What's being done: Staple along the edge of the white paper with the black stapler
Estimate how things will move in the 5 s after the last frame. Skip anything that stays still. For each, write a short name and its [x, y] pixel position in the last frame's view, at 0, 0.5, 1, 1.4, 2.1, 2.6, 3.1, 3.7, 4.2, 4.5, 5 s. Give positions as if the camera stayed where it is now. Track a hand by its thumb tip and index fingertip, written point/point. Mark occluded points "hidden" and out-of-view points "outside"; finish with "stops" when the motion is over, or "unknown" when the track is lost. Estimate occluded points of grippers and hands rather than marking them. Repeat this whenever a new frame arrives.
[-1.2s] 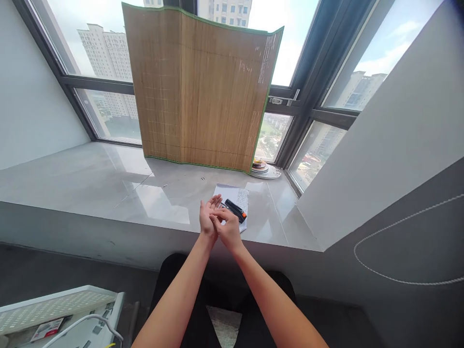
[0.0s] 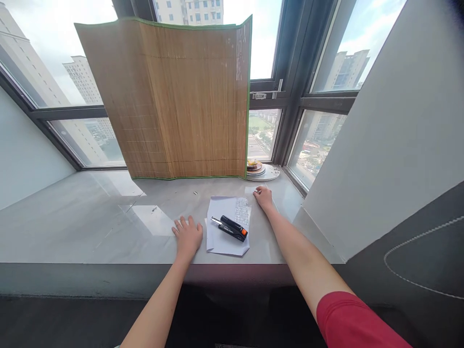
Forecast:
black stapler with orange button: [233, 228] [233, 228] [233, 228] [233, 228] [233, 228] [229, 228] [230, 228] [230, 229] [236, 227] [228, 233] [264, 218]
left hand: [198, 224]/[192, 218] [194, 222]/[189, 218] [193, 198]/[196, 192] [194, 202]/[197, 201] [200, 218]/[206, 216] [211, 224]/[215, 220] [216, 227]/[219, 225] [217, 228]/[220, 225] [213, 227]/[215, 227] [216, 234]/[217, 222] [215, 226]/[214, 224]
right hand: [256, 193]/[255, 191] [254, 210]/[252, 206] [254, 208]/[252, 207] [253, 209]/[252, 208] [242, 219]/[240, 218] [233, 232]/[229, 224] [234, 232]/[230, 223] [234, 232]/[231, 223] [238, 229]/[236, 221] [230, 236]/[226, 229] [264, 220]/[263, 211]

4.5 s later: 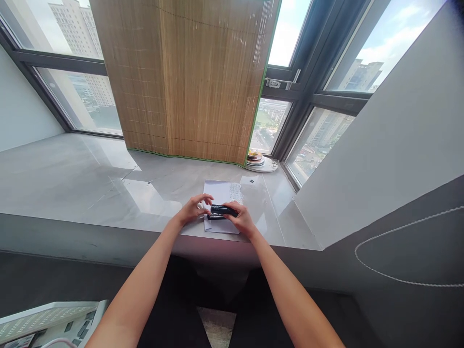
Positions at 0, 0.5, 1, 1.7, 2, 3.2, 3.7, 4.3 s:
black stapler with orange button: [223, 212] [259, 203] [259, 206] [257, 198] [257, 198] [255, 198] stops
left hand: [210, 211]/[214, 201] [211, 204]/[210, 203] [235, 214]/[240, 204] [233, 196]/[233, 186] [236, 197]/[239, 192] [240, 210]/[248, 206] stops
right hand: [224, 215]/[221, 208] [258, 204]/[258, 197] [260, 206]/[258, 200] [257, 198]/[256, 195] [256, 198]/[254, 194] [252, 196]/[246, 190] stops

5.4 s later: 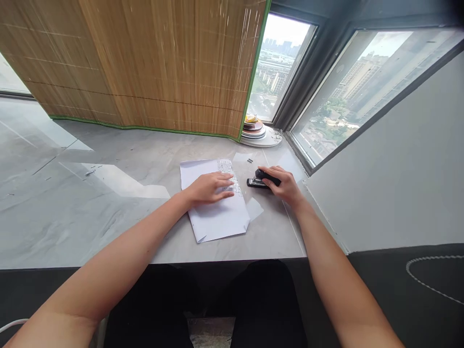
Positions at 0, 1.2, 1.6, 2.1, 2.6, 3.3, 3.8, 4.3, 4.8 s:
black stapler with orange button: [264, 179] [254, 202] [255, 201] [255, 201] [169, 197] [169, 196] [186, 192] [215, 189] [215, 187]
white paper sheets: [214, 200] [249, 207] [249, 207] [249, 207] [162, 206] [168, 205] [174, 204] [221, 203] [221, 203]
left hand: [232, 195]/[237, 185] [203, 160]/[193, 172] [198, 162]/[191, 170] [145, 140]/[149, 159] [41, 156]/[83, 164] [52, 148]/[92, 160] [111, 133]/[123, 153] [169, 158]/[177, 156] [205, 170]/[210, 168]
right hand: [262, 180]/[257, 168] [260, 189]/[265, 184] [249, 170]/[253, 161] [226, 169]/[228, 158] [159, 167]/[165, 155] [209, 165]/[210, 175] [191, 182]/[182, 177] [220, 179]/[213, 174] [211, 201]/[207, 172]

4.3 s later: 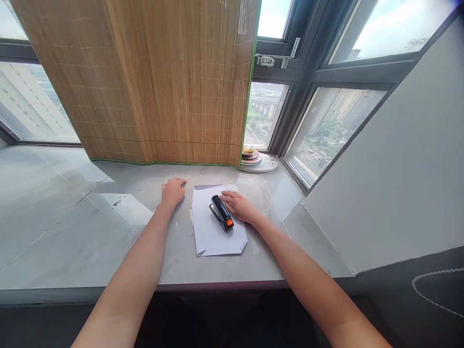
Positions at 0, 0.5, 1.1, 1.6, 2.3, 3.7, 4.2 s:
black stapler with orange button: [221, 213] [220, 210] [231, 195] [229, 196] [229, 196] [230, 188] [226, 199]
left hand: [182, 186]/[188, 184] [212, 195]/[216, 193] [212, 199]/[215, 195] [216, 202]/[219, 193] [209, 192]/[218, 186] [201, 185]/[211, 184] [204, 175]/[209, 170]
right hand: [225, 203]/[219, 198] [217, 223]/[213, 197] [236, 197]/[228, 189] [236, 193]/[230, 185] [241, 187]/[233, 184] [234, 191]/[232, 185] [226, 195]/[225, 185]

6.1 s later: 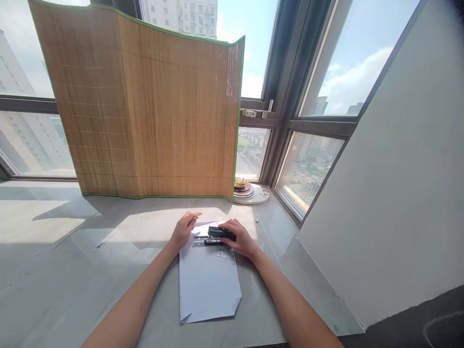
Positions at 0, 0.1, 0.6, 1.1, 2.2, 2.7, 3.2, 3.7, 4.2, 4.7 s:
black stapler with orange button: [220, 236] [220, 236] [231, 226] [229, 229] [230, 232] [236, 225] [259, 253] [256, 253] [254, 252] [257, 246]
white paper sheets: [209, 274] [209, 274] [209, 274] [209, 274] [209, 274] [209, 274] [201, 267] [202, 258] [204, 265] [208, 265]
small strip of staples: [199, 216] [201, 218] [209, 226] hidden hidden hidden hidden hidden hidden hidden
left hand: [196, 218]/[202, 214] [199, 219]/[205, 216] [209, 231]/[211, 227] [212, 236]/[214, 232] [215, 240]/[215, 227] [214, 234]/[214, 229] [225, 272]/[232, 266] [228, 268]/[233, 251] [232, 270]/[232, 249] [227, 274]/[239, 269]
right hand: [220, 240]/[217, 228] [222, 239]/[217, 229] [230, 230]/[227, 223] [228, 232]/[224, 225] [228, 234]/[226, 225] [235, 228]/[233, 220] [257, 253]/[251, 245] [253, 256]/[248, 246] [249, 255]/[243, 246] [253, 249]/[244, 240]

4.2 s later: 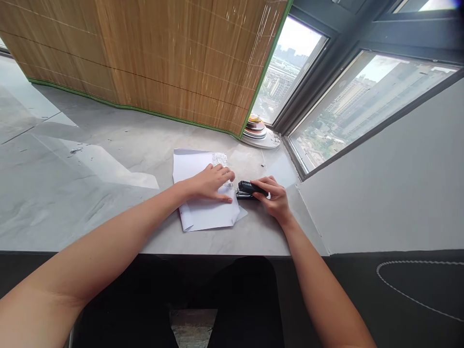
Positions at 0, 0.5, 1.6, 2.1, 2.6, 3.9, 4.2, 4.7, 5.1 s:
black stapler with orange button: [251, 190] [254, 186] [252, 186] [252, 186] [256, 178] [263, 197] [263, 196] [263, 202] [263, 202]
white paper sheets: [205, 191] [211, 192] [212, 191] [213, 191] [211, 192] [258, 211] stops
left hand: [232, 200]/[234, 184] [227, 203]/[240, 201] [227, 205]/[238, 201] [227, 204]/[238, 201] [227, 204]/[239, 195] [195, 141]/[185, 154] [191, 142]/[181, 155] [192, 148]/[184, 159] [188, 147]/[187, 161]
right hand: [254, 191]/[249, 182] [257, 186]/[251, 177] [257, 187]/[245, 180] [258, 188]/[244, 179] [260, 183]/[261, 167] [265, 201]/[267, 194] [271, 196]/[274, 194] [258, 169]/[260, 160] [256, 172]/[259, 162]

